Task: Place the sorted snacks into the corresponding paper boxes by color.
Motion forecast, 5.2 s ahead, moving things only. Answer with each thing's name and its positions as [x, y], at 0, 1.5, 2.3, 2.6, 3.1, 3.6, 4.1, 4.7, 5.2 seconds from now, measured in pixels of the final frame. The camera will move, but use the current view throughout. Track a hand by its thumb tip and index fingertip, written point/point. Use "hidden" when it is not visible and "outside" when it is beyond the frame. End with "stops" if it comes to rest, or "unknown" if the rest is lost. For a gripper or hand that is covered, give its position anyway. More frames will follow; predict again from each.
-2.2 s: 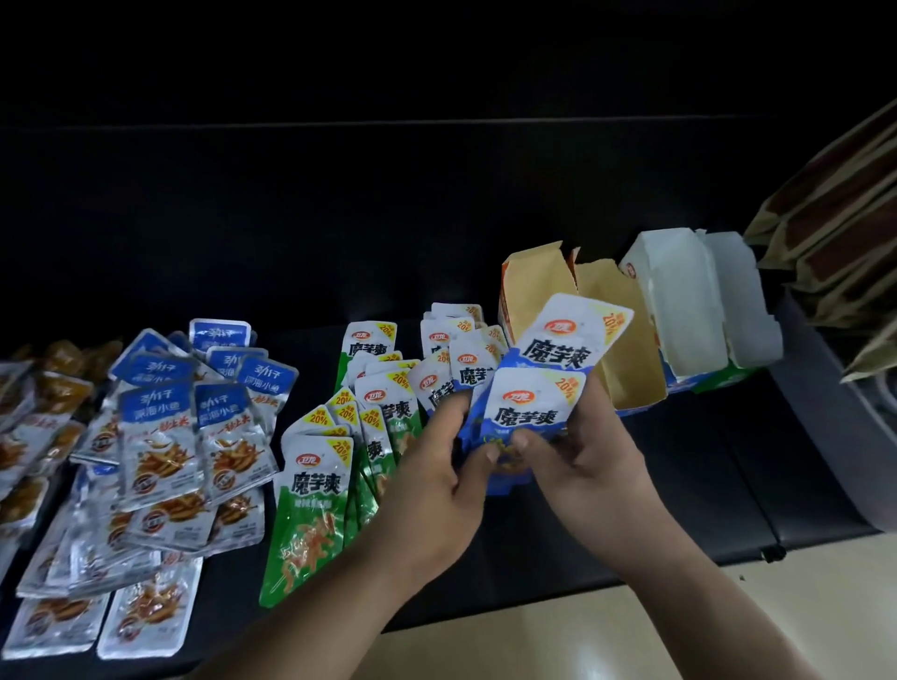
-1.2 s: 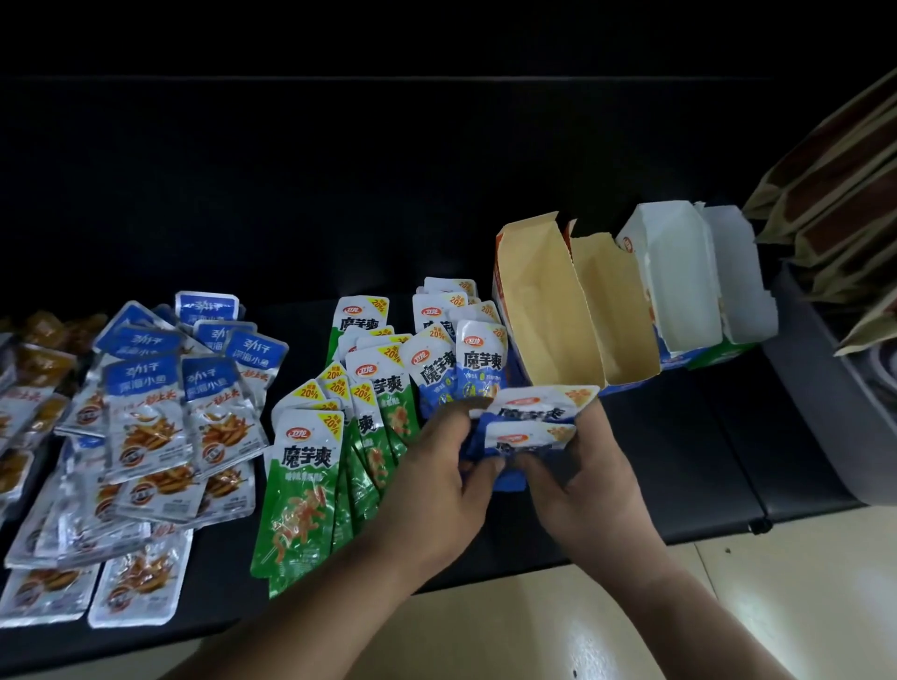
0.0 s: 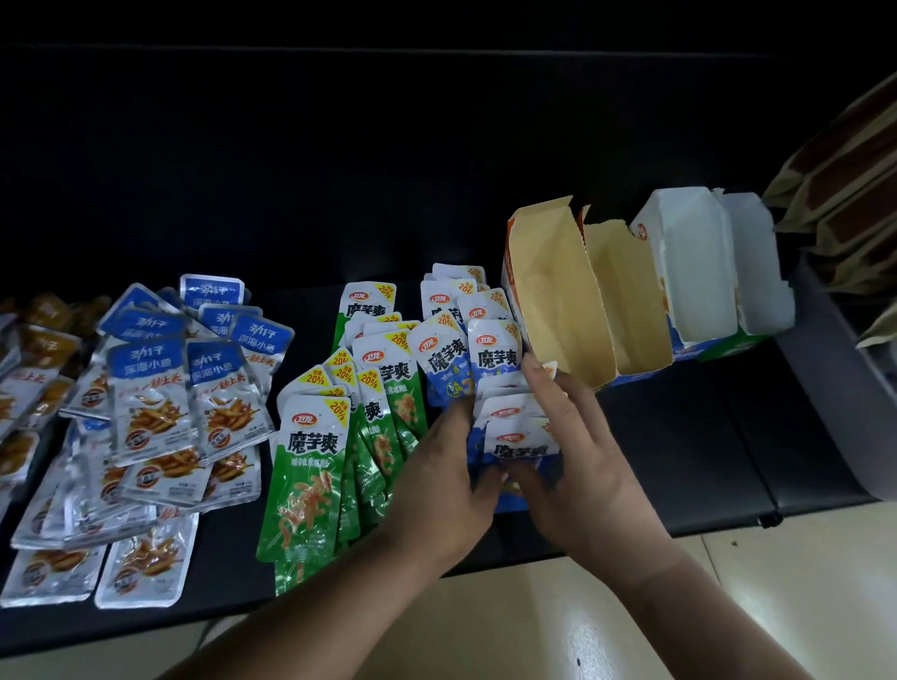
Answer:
stack of blue konjac snack packets: [514, 442] [551, 477] [579, 476] [591, 470] [585, 478] [576, 478] [592, 497] [607, 457] [642, 428]
left hand: [503, 462]/[497, 392] [518, 471]/[498, 423] [585, 526]/[559, 450] [568, 499]/[570, 446] [559, 544]/[560, 464] [571, 548]/[551, 475] [578, 505]/[569, 431] [584, 478]/[564, 368] [631, 424]/[628, 324]
right hand: [510, 465]/[530, 360] [565, 468]/[605, 409] [567, 464]/[602, 412] [584, 459]/[631, 411] [593, 479]/[606, 438] [590, 475]/[601, 436] [611, 497]/[608, 414] [609, 441]/[675, 358] [704, 366]/[702, 339]

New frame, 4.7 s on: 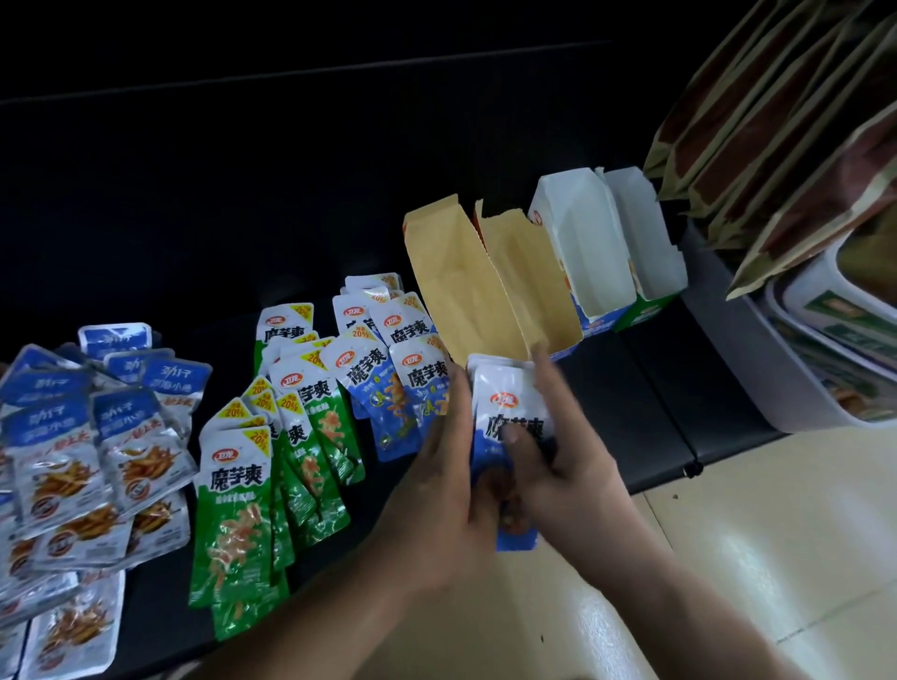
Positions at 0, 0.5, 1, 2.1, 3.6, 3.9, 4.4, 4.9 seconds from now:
stack of blue konjac snack packets: [507, 442] [534, 409] [550, 378] [646, 400] [599, 390] [599, 391] [598, 389] [594, 375]
blue and white paper box: [584, 250] [584, 250] [616, 292] [648, 490] [608, 457] [601, 438] stops
left hand: [495, 465]/[455, 364] [526, 407]/[507, 313] [537, 377]/[507, 278] [633, 409]/[628, 355] [574, 399]/[568, 305] [565, 388]/[555, 349] [567, 390]/[566, 362] [407, 410]/[426, 388]
right hand: [511, 426]/[553, 339] [586, 341]/[586, 315] [621, 381]/[615, 358] [684, 482]/[667, 425] [603, 412]/[634, 317] [604, 387]/[653, 312] [600, 390]/[608, 357] [440, 419]/[429, 400]

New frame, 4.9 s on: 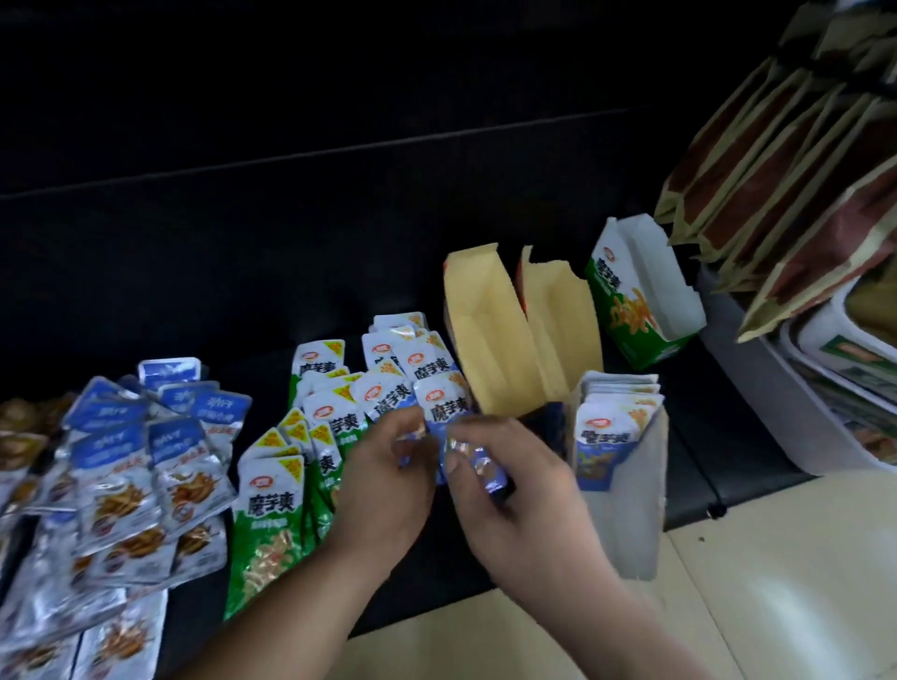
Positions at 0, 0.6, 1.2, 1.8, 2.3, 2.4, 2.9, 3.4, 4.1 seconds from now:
stack of blue konjac snack packets: [428, 418] [419, 411] [435, 404] [401, 447] [434, 460] [443, 460] [462, 429] [458, 427] [472, 440]
left hand: [429, 443]/[447, 423] [385, 445]/[392, 415] [431, 403]/[413, 408] [376, 422]/[373, 394] [416, 446]/[405, 373] [429, 465]/[421, 399] [442, 482]/[446, 452] [436, 485]/[429, 450] [456, 494]/[445, 424]
right hand: [460, 454]/[451, 435] [434, 461]/[437, 415] [453, 472]/[422, 422] [412, 408]/[428, 358] [425, 435]/[451, 343] [435, 433]/[477, 326] [462, 409]/[492, 327] [459, 399]/[467, 333] [485, 401]/[495, 327]

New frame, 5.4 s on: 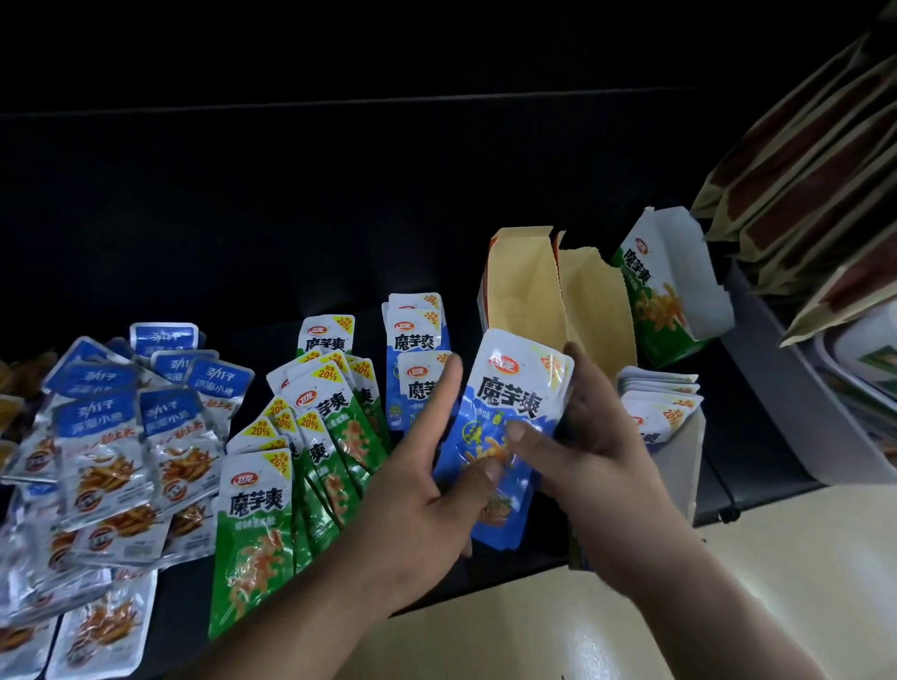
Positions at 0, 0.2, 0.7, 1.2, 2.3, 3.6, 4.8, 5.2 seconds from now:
stack of blue konjac snack packets: [502, 435] [512, 432] [618, 435] [694, 445] [657, 454] [653, 445] stops
stack of blue konjac snack packets: [418, 365] [418, 365] [418, 365] [418, 365] [418, 365] [423, 389] [416, 451] [422, 409]
blue and white paper box: [670, 470] [670, 470] [670, 470] [669, 515] [655, 517] [632, 481] stops
left hand: [499, 464]/[469, 355] [513, 465]/[464, 358] [585, 450]/[609, 397] [628, 492]/[634, 401] [632, 443]/[621, 438] [426, 373]/[397, 318] [414, 450]/[400, 432] [411, 438]/[380, 351]
right hand: [512, 431]/[547, 349] [501, 427]/[557, 348] [622, 429]/[625, 375] [691, 457]/[708, 415] [648, 470]/[659, 442] [421, 416]/[448, 347] [434, 463]/[450, 411] [440, 437]/[465, 329]

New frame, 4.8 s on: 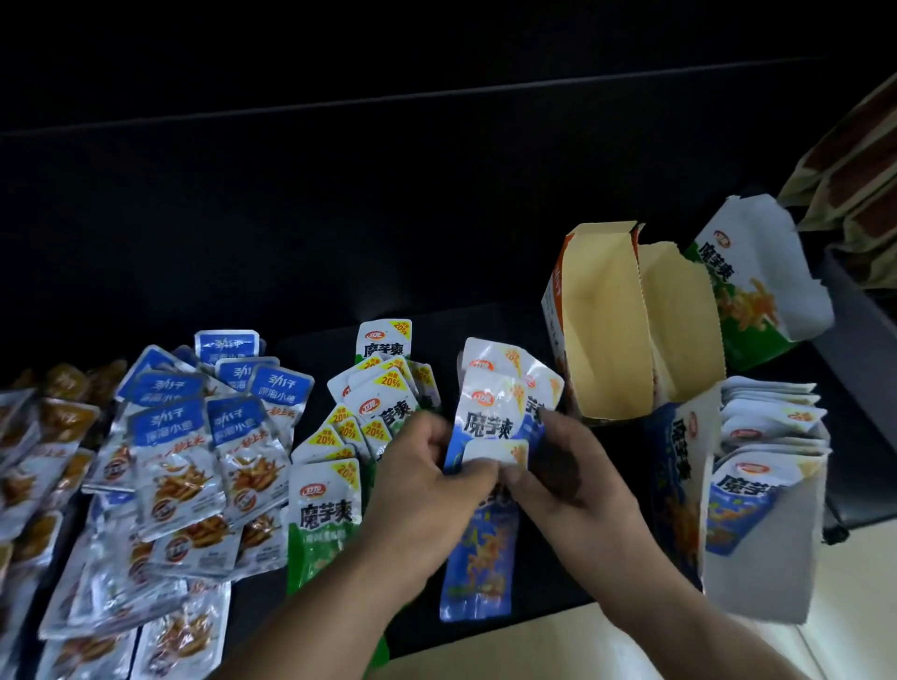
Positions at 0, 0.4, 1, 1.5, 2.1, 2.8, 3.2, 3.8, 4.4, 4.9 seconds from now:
stack of blue konjac snack packets: [491, 463] [502, 419] [526, 429] [522, 431] [545, 419] [850, 485] [816, 519] [774, 518] [782, 525] [782, 519]
blue and white paper box: [743, 512] [743, 512] [743, 512] [743, 512] [743, 512] [779, 533] [802, 546] [790, 541] [814, 542] [820, 539]
left hand: [492, 462]/[476, 443] [495, 451]/[460, 358] [529, 449]/[497, 365] [496, 460]/[484, 389] [522, 454]/[526, 388] [872, 528]/[861, 416] [786, 562]/[775, 469] [731, 570]/[751, 476] [759, 548]/[803, 425] [756, 544]/[766, 410]
right hand: [513, 476]/[528, 421] [522, 449]/[551, 333] [548, 458]/[546, 386] [535, 466]/[525, 382] [558, 457]/[547, 399] [867, 529]/[870, 448] [818, 560]/[836, 483] [768, 542]/[788, 483] [766, 566]/[846, 441] [755, 561]/[872, 449]

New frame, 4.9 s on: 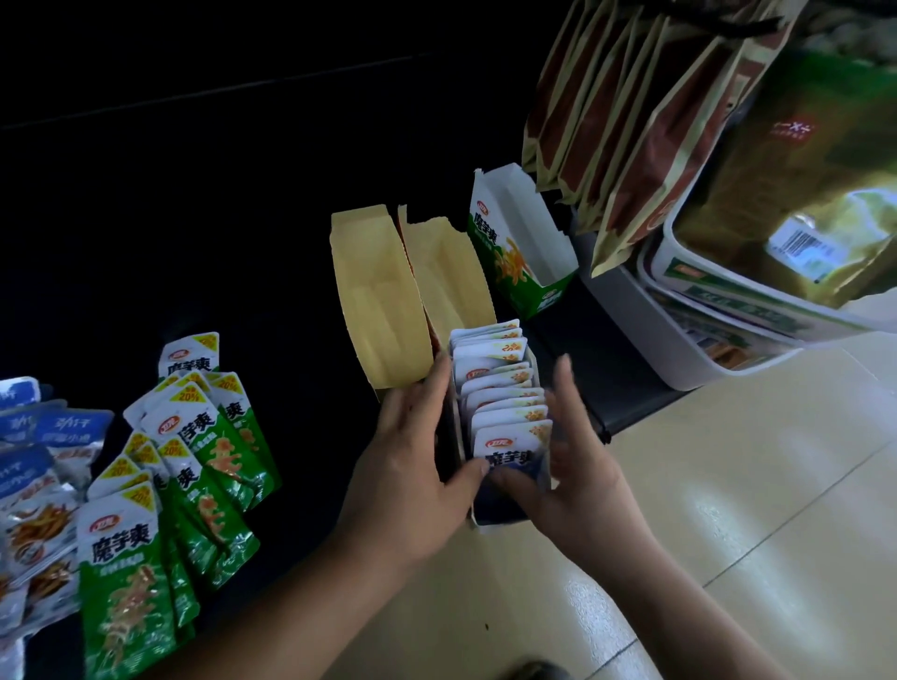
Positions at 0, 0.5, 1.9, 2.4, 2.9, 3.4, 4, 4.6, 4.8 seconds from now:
stack of blue konjac snack packets: [488, 341] [561, 326] [426, 202] stops
stack of blue konjac snack packets: [498, 379] [566, 361] [443, 230] stops
stack of blue konjac snack packets: [509, 437] [574, 421] [465, 285] stops
blue and white paper box: [502, 446] [565, 424] [452, 286] [451, 278] stops
green and white paper box: [521, 241] [521, 241] [521, 241] [521, 238] [545, 354] [444, 441] [363, 458] [345, 447] [345, 447]
bunch of green konjac snack packets: [168, 498] [168, 498] [168, 498] [168, 498] [168, 498] [168, 498] [168, 498] [193, 503] [201, 505]
left hand: [488, 462]/[452, 352] [557, 459]/[540, 352] [439, 367]/[431, 341] [446, 354]/[448, 329] [512, 393]/[493, 389] [411, 462]/[383, 479] [271, 501]/[277, 501] [128, 578]/[89, 578] [136, 571]/[98, 570]
right hand: [497, 476]/[560, 364] [558, 454]/[575, 414] [464, 311]/[475, 305] [530, 324]/[528, 264] [506, 420]/[505, 417] [473, 444]/[460, 410] [321, 451]/[326, 408] [142, 542]/[172, 430] [173, 539]/[192, 441]

